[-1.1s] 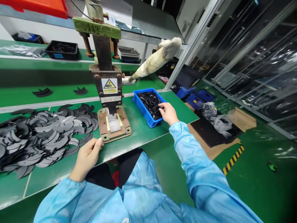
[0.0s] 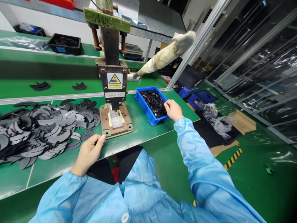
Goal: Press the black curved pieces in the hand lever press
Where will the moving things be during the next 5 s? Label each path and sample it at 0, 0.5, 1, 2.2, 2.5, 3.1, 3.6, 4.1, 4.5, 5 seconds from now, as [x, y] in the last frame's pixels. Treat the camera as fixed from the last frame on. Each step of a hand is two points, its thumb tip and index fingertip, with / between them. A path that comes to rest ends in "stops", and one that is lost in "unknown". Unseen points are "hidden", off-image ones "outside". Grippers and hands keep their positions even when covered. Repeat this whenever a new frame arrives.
tape-wrapped press lever: [161, 59] [161, 59] [161, 59] [158, 83] [144, 99] stops
thin black strip: [165, 105] [125, 137] [119, 145] [115, 113] stops
dark crescent piece: hidden hidden hidden hidden hidden [71, 139] [94, 143] [98, 154] [100, 119] [111, 112]
left hand: [104, 137]/[104, 143] [117, 146]/[116, 137] [118, 150]/[118, 144] [112, 115]/[113, 115] [112, 117]/[113, 115] [92, 144]/[82, 133] [108, 156]/[101, 143] [92, 161]/[101, 154] [102, 115]/[96, 119] [115, 110]/[109, 112]
right hand: [164, 103]/[164, 106] [132, 134]/[131, 138] [125, 141]/[124, 145] [152, 87]/[155, 85] [141, 122]/[146, 123] [141, 122]/[147, 122] [142, 123]/[148, 122] [141, 123]/[145, 123] stops

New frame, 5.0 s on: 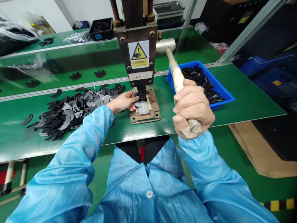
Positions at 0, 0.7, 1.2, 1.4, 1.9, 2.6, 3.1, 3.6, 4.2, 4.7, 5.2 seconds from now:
tape-wrapped press lever: [179, 81] [178, 81] [177, 79] [177, 79] [177, 78] [177, 79] [177, 78] [177, 79] [177, 79] outside outside
thin black strip: [142, 100] [142, 100] [142, 100] [142, 100] [142, 100] [142, 100] [142, 100] [142, 100] [142, 100] [140, 101] [142, 124]
dark crescent piece: [137, 100] [138, 101] [139, 101] [139, 101] [139, 101] [139, 101] [139, 101] [139, 101] [139, 101] [136, 102] [129, 131]
gray-black crescent piece: hidden hidden hidden hidden [121, 116] [122, 119] [122, 105] [130, 99] [130, 100] [126, 103] [103, 137]
left hand: [143, 97]/[136, 99] [144, 98]/[141, 98] [115, 102]/[114, 99] [118, 112]/[118, 105] [122, 118]/[124, 111] [122, 121]/[122, 119] [130, 106]/[126, 110] [138, 98]/[132, 102] [140, 99]/[134, 102] [138, 99]/[134, 103] [136, 124]/[131, 128]

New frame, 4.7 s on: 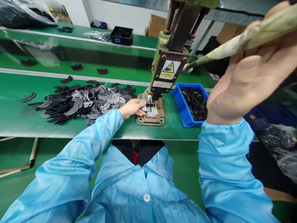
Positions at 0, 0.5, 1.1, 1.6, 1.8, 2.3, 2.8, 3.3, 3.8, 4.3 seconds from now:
tape-wrapped press lever: [241, 43] [247, 46] stops
thin black strip: [151, 105] [154, 125] [156, 130] [150, 127] [150, 129] [140, 109] hidden hidden hidden hidden
dark crescent piece: [151, 105] [152, 126] [150, 130] [145, 129] [144, 131] [136, 110] [129, 73] stops
gray-black crescent piece: [144, 103] [139, 125] [141, 130] [141, 126] [141, 131] [135, 111] [129, 73] stops
thin black strip: hidden hidden hidden hidden hidden hidden hidden hidden [206, 108] [186, 119]
left hand: [149, 103]/[144, 106] [152, 123]/[144, 126] [156, 126]/[145, 129] [146, 122]/[139, 121] [146, 123]/[138, 126] [139, 107]/[133, 110] [130, 78]/[129, 79] [140, 118]/[138, 128] [140, 123]/[138, 130] [143, 126]/[142, 127]
right hand: [243, 67]/[289, 32] [147, 126]/[149, 123] [149, 128]/[150, 126] [149, 129]/[148, 128] [147, 131]/[146, 131] [164, 122]/[163, 117] [169, 119]/[168, 116] [177, 121]/[171, 122] [204, 110]/[203, 107] [186, 122]/[185, 118]

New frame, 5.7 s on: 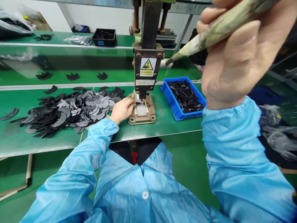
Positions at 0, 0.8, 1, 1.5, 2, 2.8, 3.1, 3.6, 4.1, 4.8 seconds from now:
tape-wrapped press lever: [213, 34] [174, 87] stops
dark crescent piece: hidden hidden hidden hidden [98, 109] [106, 107] [120, 111] [136, 101] [138, 103] [140, 103]
left hand: [133, 104]/[136, 103] [135, 109]/[138, 106] [127, 122]/[128, 118] [101, 118]/[99, 111] [101, 111]/[102, 109] [106, 109]/[107, 107] [122, 111]/[120, 111] [139, 100]/[134, 102] [142, 103]/[137, 102] [117, 123]/[115, 117]
right hand: [241, 29]/outside [173, 115]/[176, 117] stops

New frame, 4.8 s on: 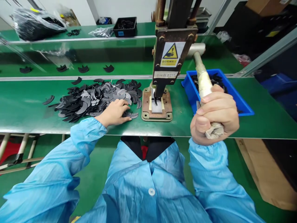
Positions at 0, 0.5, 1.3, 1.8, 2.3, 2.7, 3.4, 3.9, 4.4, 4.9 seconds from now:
tape-wrapped press lever: [205, 83] [204, 83] [204, 83] [205, 83] [243, 56] [280, 2] stops
thin black strip: [156, 100] [156, 100] [156, 100] [156, 100] [156, 99] [152, 114] [155, 126] [154, 129] [157, 129] hidden
dark crescent piece: [155, 100] [155, 100] [155, 100] [155, 100] [155, 98] [140, 115] [143, 130] [145, 131] [150, 132] [135, 71]
gray-black crescent piece: [133, 116] [137, 106] [150, 96] [150, 97] [148, 98] [128, 115] [132, 130] [142, 133] [146, 133] [133, 72]
left hand: [130, 118]/[129, 111] [140, 112]/[131, 110] [153, 98]/[147, 99] [154, 99]/[147, 99] [154, 98]/[148, 99] [146, 112]/[139, 115] [152, 124]/[142, 126] [150, 126]/[142, 128] [151, 124]/[148, 126] [136, 75]/[134, 75]
right hand: [198, 119]/[200, 120] [197, 120]/[202, 120] [198, 119]/[201, 119] [199, 119]/[201, 120] [260, 72]/[296, 32] [164, 112]/[168, 105] [151, 128]/[151, 126] [153, 131]/[151, 130] [157, 131]/[156, 125] [182, 118]/[181, 115]

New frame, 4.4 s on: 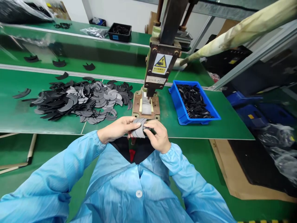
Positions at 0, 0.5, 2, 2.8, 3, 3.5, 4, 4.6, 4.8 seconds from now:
tape-wrapped press lever: [234, 37] [234, 37] [234, 37] [234, 37] [234, 37] [234, 37] [231, 44] [186, 89] [185, 87]
dark crescent piece: [141, 128] [128, 73] [116, 69] stops
gray-black crescent piece: [138, 128] [127, 73] [116, 70] stops
thin black strip: hidden hidden [197, 103] [140, 121] [141, 120] [138, 104] [148, 101] stops
left hand: [141, 122]/[138, 125] [129, 77]/[126, 76] [136, 119]/[133, 123] [139, 128]/[141, 123] [140, 127]/[141, 123] [136, 107]/[137, 106] [142, 102]/[145, 102] [142, 103]/[145, 103] [127, 98]/[130, 95]
right hand: [146, 129]/[145, 124] [168, 119]/[168, 116] [196, 102]/[199, 102] [145, 126]/[145, 118] [145, 126]/[144, 118] [174, 110]/[171, 102] [283, 3]/[249, 7] [183, 111]/[183, 116] [183, 110]/[182, 115]

